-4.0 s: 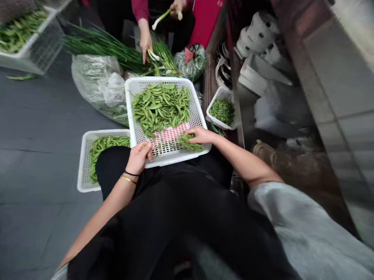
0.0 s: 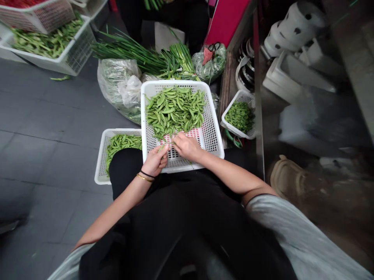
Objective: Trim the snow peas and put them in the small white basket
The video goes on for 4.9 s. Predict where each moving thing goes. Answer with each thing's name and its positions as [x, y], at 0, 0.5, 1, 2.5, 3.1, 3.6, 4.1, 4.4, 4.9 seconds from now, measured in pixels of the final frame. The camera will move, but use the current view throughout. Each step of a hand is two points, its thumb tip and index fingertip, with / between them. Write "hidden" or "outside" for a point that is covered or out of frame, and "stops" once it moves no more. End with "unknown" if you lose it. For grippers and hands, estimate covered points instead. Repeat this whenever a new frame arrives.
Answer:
handful of green snow pea pods: [162, 146] [165, 159] [169, 166] [167, 156] [171, 177] [168, 174] [139, 149] [150, 160] [163, 155]
left hand: [170, 147]/[168, 150] [173, 158]/[167, 160] [177, 165]/[179, 156] [175, 154]/[170, 157] [179, 172]/[177, 177] [179, 177]/[178, 175] [143, 145]/[145, 147] [153, 146]/[158, 148] [173, 156]/[167, 157]
right hand: [174, 144]/[174, 143] [181, 162]/[182, 164] [189, 156]/[191, 159] [179, 163]/[180, 164] [197, 150]/[199, 158] [181, 171]/[186, 174] [176, 155]/[179, 156] [163, 136]/[169, 135] [177, 163]/[176, 167]

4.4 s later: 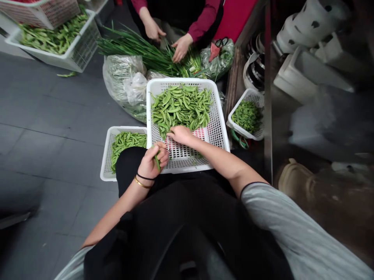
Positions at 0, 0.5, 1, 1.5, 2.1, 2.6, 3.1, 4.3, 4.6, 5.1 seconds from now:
handful of green snow pea pods: [157, 161] [170, 156] [179, 176] [167, 160] [168, 159] [157, 160] [163, 167] [173, 167] [175, 169] [153, 161]
left hand: [161, 147]/[164, 149] [180, 158]/[174, 158] [189, 174]/[185, 173] [178, 158]/[174, 157] [176, 156]/[171, 161] [167, 154]/[165, 155] [174, 158]/[172, 162] [183, 167]/[180, 164] [185, 168]/[184, 169] [160, 151]/[161, 152]
right hand: [169, 135]/[174, 135] [184, 165]/[182, 168] [189, 167]/[191, 171] [199, 159]/[197, 151] [189, 156]/[188, 157] [178, 132]/[181, 133] [184, 129]/[182, 127] [196, 152]/[197, 152] [188, 167]/[189, 165] [192, 157]/[193, 156]

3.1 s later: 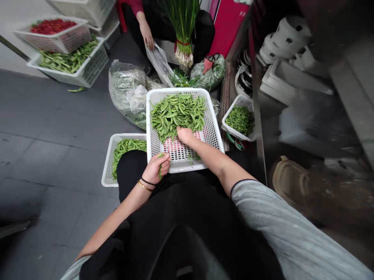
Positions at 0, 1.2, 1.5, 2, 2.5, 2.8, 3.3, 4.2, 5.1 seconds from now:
handful of green snow pea pods: [160, 164] [169, 164] [171, 166] [150, 158] [155, 161] [166, 160] [172, 173] hidden [172, 159]
left hand: [170, 155]/[168, 160] [178, 163]/[176, 161] [180, 164]/[179, 166] [156, 149]/[158, 150] [164, 153]/[165, 154] [174, 153]/[173, 156] [179, 171]/[180, 172] unknown
right hand: [181, 132]/[179, 131] [189, 149]/[191, 150] [183, 163]/[183, 162] [187, 155]/[188, 155] unknown

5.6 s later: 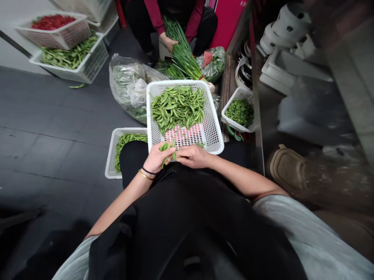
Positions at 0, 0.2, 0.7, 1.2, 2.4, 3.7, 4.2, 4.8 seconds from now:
handful of green snow pea pods: [168, 152] [166, 156] [170, 153] [167, 153] [159, 149] [156, 145] [171, 155] [153, 147]
left hand: [177, 148]/[173, 148] [176, 155]/[177, 152] [180, 156]/[177, 150] [174, 159]/[173, 159] [168, 140]/[170, 142] [165, 139]/[157, 141] [175, 155]/[173, 155] [161, 139]/[158, 144]
right hand: [178, 158]/[180, 161] [192, 137]/[192, 142] [177, 149]/[181, 151] [177, 156]/[179, 157] [180, 128]/[180, 127] [188, 131]/[187, 131] [177, 150]/[182, 151] [186, 128]/[190, 128]

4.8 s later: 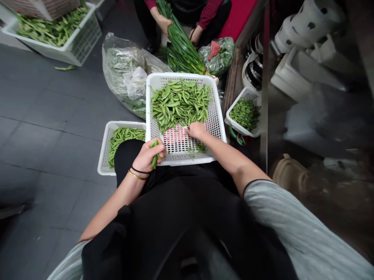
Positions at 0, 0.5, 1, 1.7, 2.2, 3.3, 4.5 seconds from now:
handful of green snow pea pods: [155, 154] [167, 155] [166, 166] [170, 156] [155, 154] [163, 158] [168, 164]
left hand: [165, 146]/[160, 150] [178, 151]/[172, 151] [176, 161]/[176, 160] [179, 159]/[177, 156] [161, 148]/[162, 148] [174, 151]/[170, 151] [177, 161]/[177, 162]
right hand: [188, 129]/[193, 129] [178, 158]/[182, 154] [191, 150]/[192, 155] [187, 148]/[187, 155] [185, 134]/[184, 131] [187, 157]/[187, 155] [181, 160]/[177, 154]

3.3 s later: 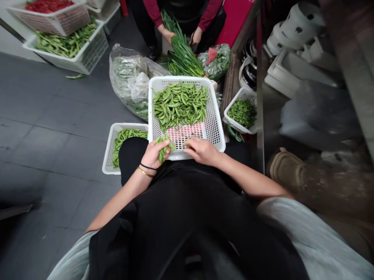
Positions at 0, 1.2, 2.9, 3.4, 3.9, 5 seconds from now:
green snow pea pod: hidden hidden hidden [178, 142] [177, 155] [152, 133]
left hand: [172, 142]/[169, 144] [176, 151]/[175, 153] [114, 138]/[109, 141] [168, 139]/[168, 138] [175, 152]/[177, 155] [157, 130]/[159, 132]
right hand: [185, 148]/[185, 147] [179, 151]/[176, 147] [175, 128]/[179, 128] [176, 151]/[181, 153] [180, 149]/[187, 155] [185, 142]/[190, 143]

